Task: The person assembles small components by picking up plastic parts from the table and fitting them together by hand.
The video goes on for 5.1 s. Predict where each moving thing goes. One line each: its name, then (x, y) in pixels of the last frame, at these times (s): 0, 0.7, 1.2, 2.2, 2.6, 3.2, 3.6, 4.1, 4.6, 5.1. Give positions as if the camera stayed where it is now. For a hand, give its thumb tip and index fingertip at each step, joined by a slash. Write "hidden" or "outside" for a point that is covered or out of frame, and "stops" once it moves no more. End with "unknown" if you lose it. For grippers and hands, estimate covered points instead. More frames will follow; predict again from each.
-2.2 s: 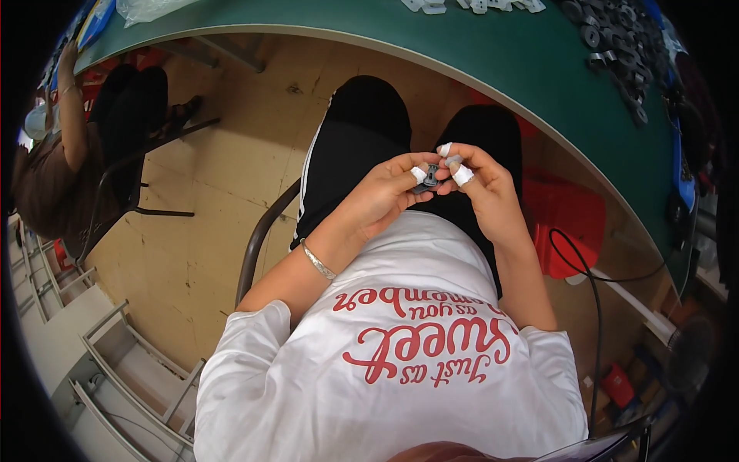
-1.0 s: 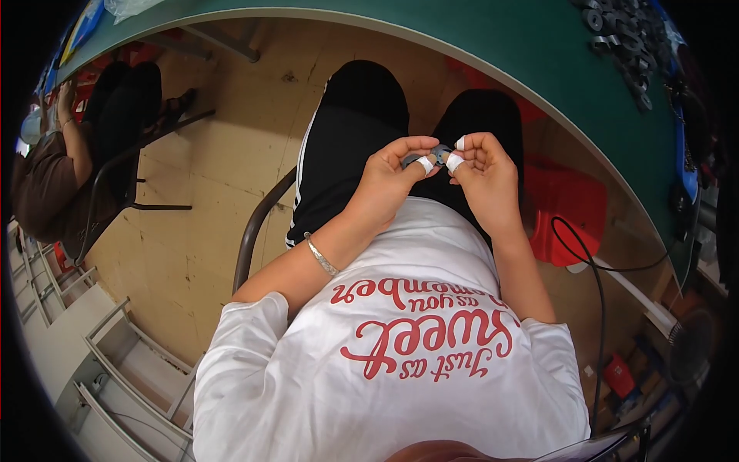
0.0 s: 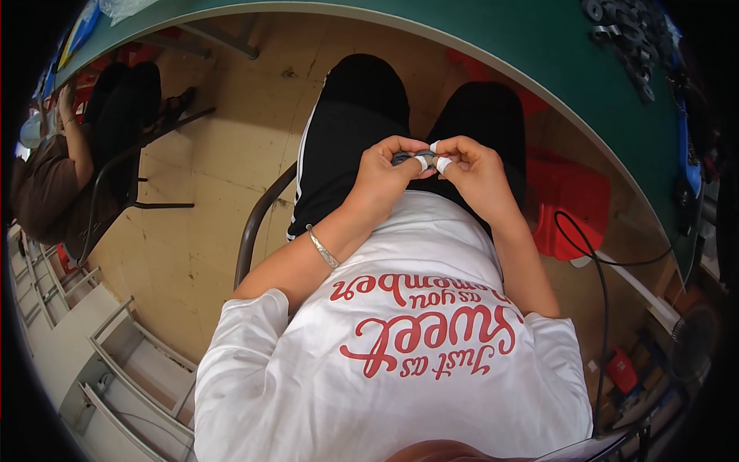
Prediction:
dark gray round plastic housing: (400, 159) (403, 160) (405, 160) hidden hidden hidden hidden hidden (391, 127) (416, 135)
left hand: (422, 161)/(427, 149) (425, 164)/(436, 159) (427, 169)/(429, 148) (430, 170)/(432, 145) (415, 172)/(422, 145) (419, 169)/(424, 146) (414, 161)/(414, 126) unknown
right hand: (443, 164)/(435, 152) (443, 174)/(441, 164) (449, 152)/(445, 150) (434, 155)/(432, 137) (429, 155)/(426, 140) (434, 152)/(429, 132) (434, 145)/(430, 122) (520, 31)/(522, 18) outside (563, 11)/outside

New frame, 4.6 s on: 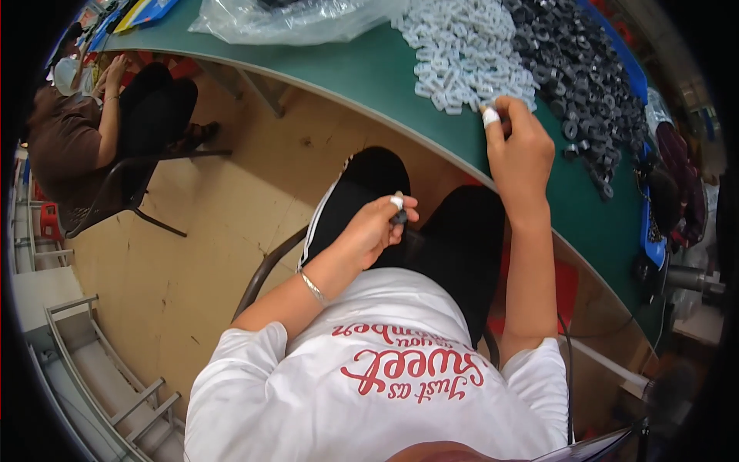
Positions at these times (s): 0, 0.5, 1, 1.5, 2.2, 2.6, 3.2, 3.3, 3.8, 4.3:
dark gray round plastic housing: (398, 216) (417, 226) (419, 231) (426, 233) (423, 231) (417, 237) (419, 241) stops
small translucent white plastic insert: hidden (532, 135) (429, 232) (427, 235) (426, 233) (419, 239) hidden hidden hidden hidden
left hand: (399, 201)/(415, 205) (415, 225)/(426, 213) (417, 230)/(425, 216) (418, 236)/(426, 221) (422, 242)/(425, 224) (413, 240)/(417, 230) (417, 239)/(419, 235) (418, 240)/(419, 235) stops
right hand: (493, 115)/(498, 109) (539, 142)/(535, 123) (436, 240)/(434, 228) (436, 239)/(439, 227) (432, 232)/(439, 224) (424, 239)/(421, 226) (429, 243)/(422, 231) (428, 244)/(422, 232) stops

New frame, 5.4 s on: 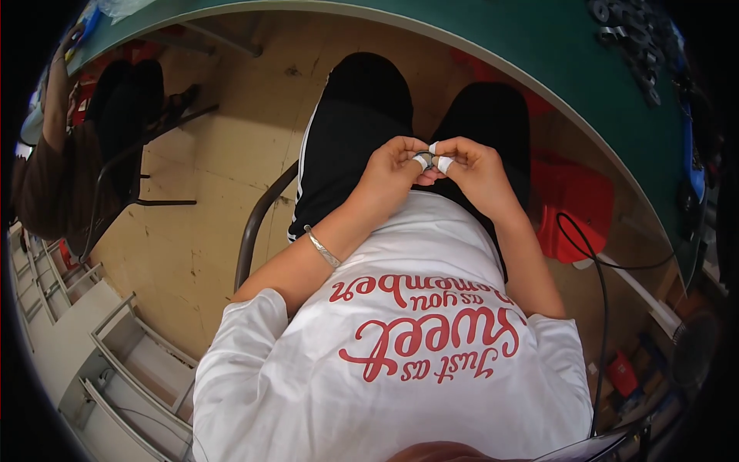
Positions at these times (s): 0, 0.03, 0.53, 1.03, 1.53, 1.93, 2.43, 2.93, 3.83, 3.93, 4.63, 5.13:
dark gray round plastic housing: (427, 159) (428, 160) (428, 165) (424, 180) (429, 165) (433, 170) (422, 160) (428, 171) (421, 162) (420, 161) hidden hidden
left hand: (422, 159)/(427, 152) (423, 160)/(427, 151) (427, 166)/(433, 156) (416, 172)/(429, 165) (426, 178)/(427, 139) (426, 183)/(435, 147) (418, 169)/(426, 148) (425, 171)/(431, 158) (425, 165)/(430, 158) (415, 152)/(429, 162) (417, 114)/(421, 111) outside
right hand: (439, 161)/(431, 154) (440, 161)/(432, 155) (440, 165)/(432, 157) (439, 181)/(435, 173) (442, 157)/(435, 150) (442, 158)/(440, 150) (436, 161)/(433, 149) (439, 165)/(431, 150) (444, 158)/(436, 149) (442, 158)/(435, 148) (441, 173)/(454, 127) (600, 107)/(613, 98)

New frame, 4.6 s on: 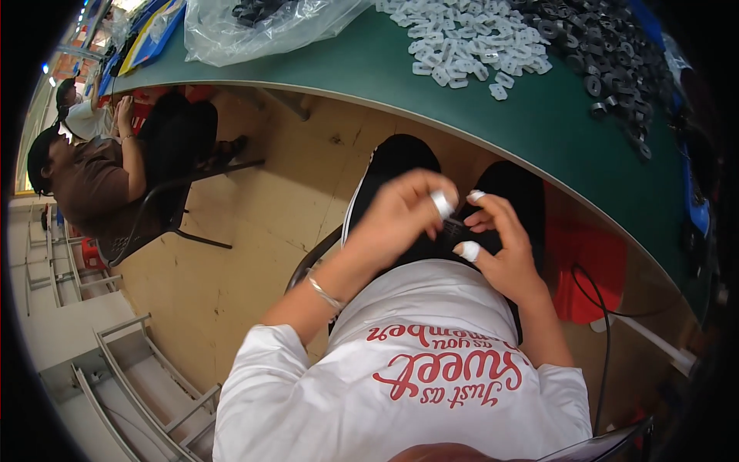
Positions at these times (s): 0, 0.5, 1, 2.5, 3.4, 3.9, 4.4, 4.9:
dark gray round plastic housing: hidden hidden hidden (470, 228) (457, 205) (456, 206) (452, 204) (461, 219)
dark gray round plastic housing: hidden hidden hidden (456, 240) (438, 222) (437, 233) (436, 230) (441, 236)
left hand: (445, 195)/(448, 192) (543, 80)/(551, 53) (591, 113)/(596, 90) (461, 224)/(475, 214) (443, 204)/(455, 190) (449, 208)/(459, 192) (445, 213)/(453, 190) (455, 205)/(463, 207)
right hand: (462, 241)/(472, 204) (588, 175)/(597, 165) (596, 168)/(609, 156) (507, 95)/(505, 82) (483, 199)/(477, 187) (475, 204)/(472, 191) (475, 197)/(471, 188) (483, 206)/(478, 198)

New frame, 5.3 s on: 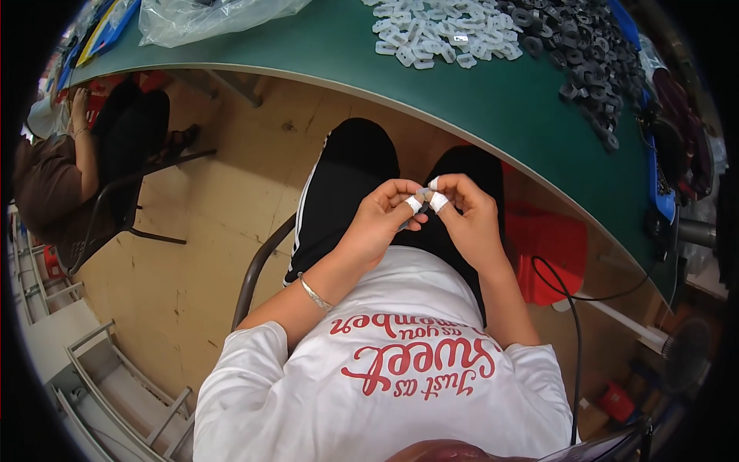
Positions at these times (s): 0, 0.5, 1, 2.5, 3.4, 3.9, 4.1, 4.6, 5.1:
dark gray round plastic housing: (423, 201) (423, 194) (415, 197) (416, 214) (423, 183) hidden hidden hidden hidden
dark gray round plastic housing: (405, 223) (406, 221) (403, 221) (395, 224) (385, 207) (376, 193) (406, 226) (414, 226) (413, 206)
left hand: (414, 195)/(421, 191) (411, 193)/(420, 184) (413, 199)/(418, 191) (417, 223)/(418, 205) (409, 182)/(425, 157) (394, 128)/(412, 136) (409, 205)/(420, 208) (417, 213)/(425, 212) (414, 207)/(425, 201)
right hand: (437, 198)/(435, 186) (435, 197)/(437, 186) (430, 201)/(427, 189) (429, 208)/(426, 198) (437, 207)/(445, 175) (551, 109)/(554, 94) (503, 65)/(504, 47) (512, 69)/(504, 57) (512, 157)/(498, 137)

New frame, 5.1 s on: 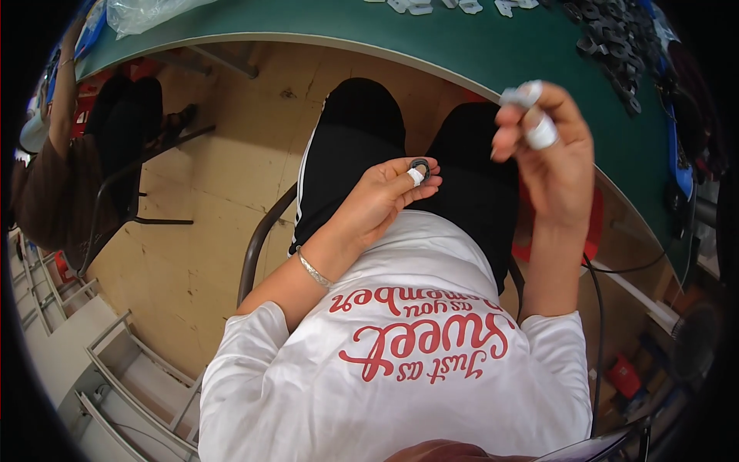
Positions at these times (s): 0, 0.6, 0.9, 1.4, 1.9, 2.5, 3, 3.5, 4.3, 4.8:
small translucent white plastic insert: (513, 98) (429, 167) (432, 163) (424, 166) hidden hidden hidden hidden hidden hidden
left hand: (422, 169)/(434, 162) (408, 155)/(422, 143) (408, 158)/(422, 151) (412, 164)/(424, 153) (414, 170)/(421, 157) (414, 174)/(419, 161) (415, 169)/(417, 157) (422, 184)/(423, 158) outside (613, 74)/(627, 44)
right hand: (533, 113)/(516, 90) (444, 165)/(437, 156) (447, 164)/(441, 155) (440, 167)/(437, 150) (433, 166)/(431, 156) (430, 169)/(423, 162) (435, 164)/(431, 156) (438, 156)/(430, 146) (522, 143)/(533, 96) (626, 111)/(644, 108)

